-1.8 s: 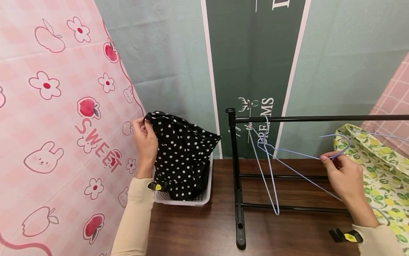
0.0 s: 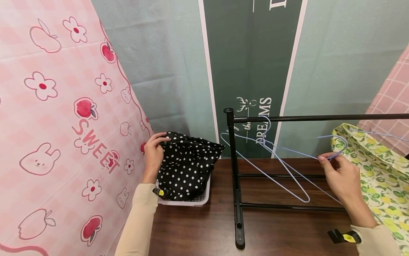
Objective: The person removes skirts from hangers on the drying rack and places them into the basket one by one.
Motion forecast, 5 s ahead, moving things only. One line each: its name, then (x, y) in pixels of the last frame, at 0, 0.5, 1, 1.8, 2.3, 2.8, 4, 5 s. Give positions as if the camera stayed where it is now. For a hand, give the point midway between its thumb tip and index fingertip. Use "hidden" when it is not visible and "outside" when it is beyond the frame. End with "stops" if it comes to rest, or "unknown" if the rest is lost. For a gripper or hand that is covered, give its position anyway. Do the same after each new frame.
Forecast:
blue wire hanger: (316, 169) (315, 164) (313, 164) (310, 166) (303, 166) (299, 163) (290, 162) (283, 162)
left hand: (166, 141) (174, 149) (178, 160) (182, 177) (184, 181) (185, 184) stops
right hand: (329, 158) (326, 156) (325, 153) (316, 150) (312, 147) (308, 142) (297, 139) (288, 141)

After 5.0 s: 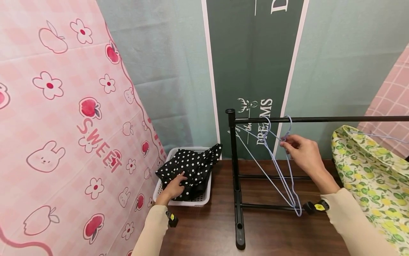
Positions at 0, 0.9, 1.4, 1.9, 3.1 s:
left hand: (188, 185) (190, 181) (196, 174) (211, 163) (239, 144)
right hand: (289, 142) (297, 141) (312, 143) (334, 145) (376, 142)

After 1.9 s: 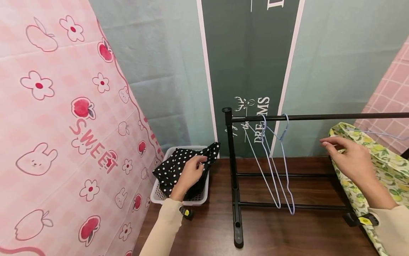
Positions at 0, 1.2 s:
left hand: (209, 162) (236, 143)
right hand: (331, 143) (372, 139)

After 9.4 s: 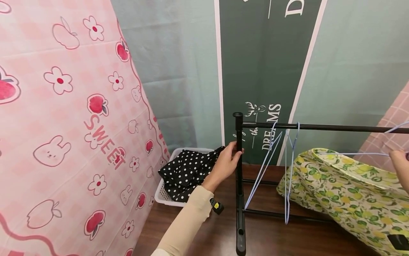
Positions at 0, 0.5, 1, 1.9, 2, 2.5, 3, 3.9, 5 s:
lemon-print skirt: hidden hidden (344, 200) (336, 201) (334, 200) (329, 200) (322, 200) (312, 198) (302, 198)
blue wire hanger: hidden hidden (378, 161) (363, 162) (360, 162) (350, 162) (339, 161) (324, 159) (310, 156)
left hand: (246, 148) (246, 148) (245, 148) (239, 150) (239, 151) (245, 155) (251, 159) (260, 166) (252, 165)

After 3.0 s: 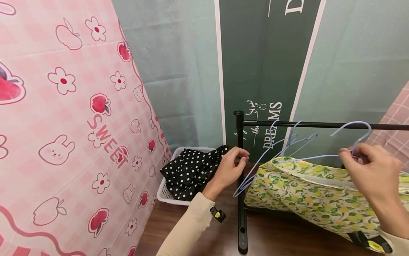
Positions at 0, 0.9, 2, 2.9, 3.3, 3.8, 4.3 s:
lemon-print skirt: (323, 196) (313, 195) (303, 195) (302, 195) stops
blue wire hanger: (340, 158) (325, 157) (311, 154) stops
left hand: (252, 157) (262, 163) (253, 163) (249, 164) (249, 163) (249, 164) (246, 167)
right hand: (357, 156) (338, 152) (321, 151) stops

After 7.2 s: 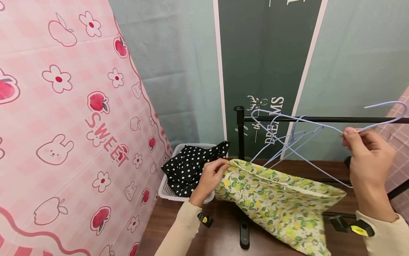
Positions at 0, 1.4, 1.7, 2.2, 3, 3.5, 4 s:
lemon-print skirt: (282, 202) (249, 204) (244, 202) (237, 202) (226, 200) (217, 196) (210, 188)
blue wire hanger: (334, 146) (339, 161) (343, 164) (351, 169) (345, 168) (343, 169) (338, 169)
left hand: (235, 167) (219, 164) (218, 162) (213, 159) (203, 156) (193, 147) (185, 137)
right hand: (354, 132) (358, 151) (367, 155) (380, 162) (369, 159) (363, 161) (359, 161)

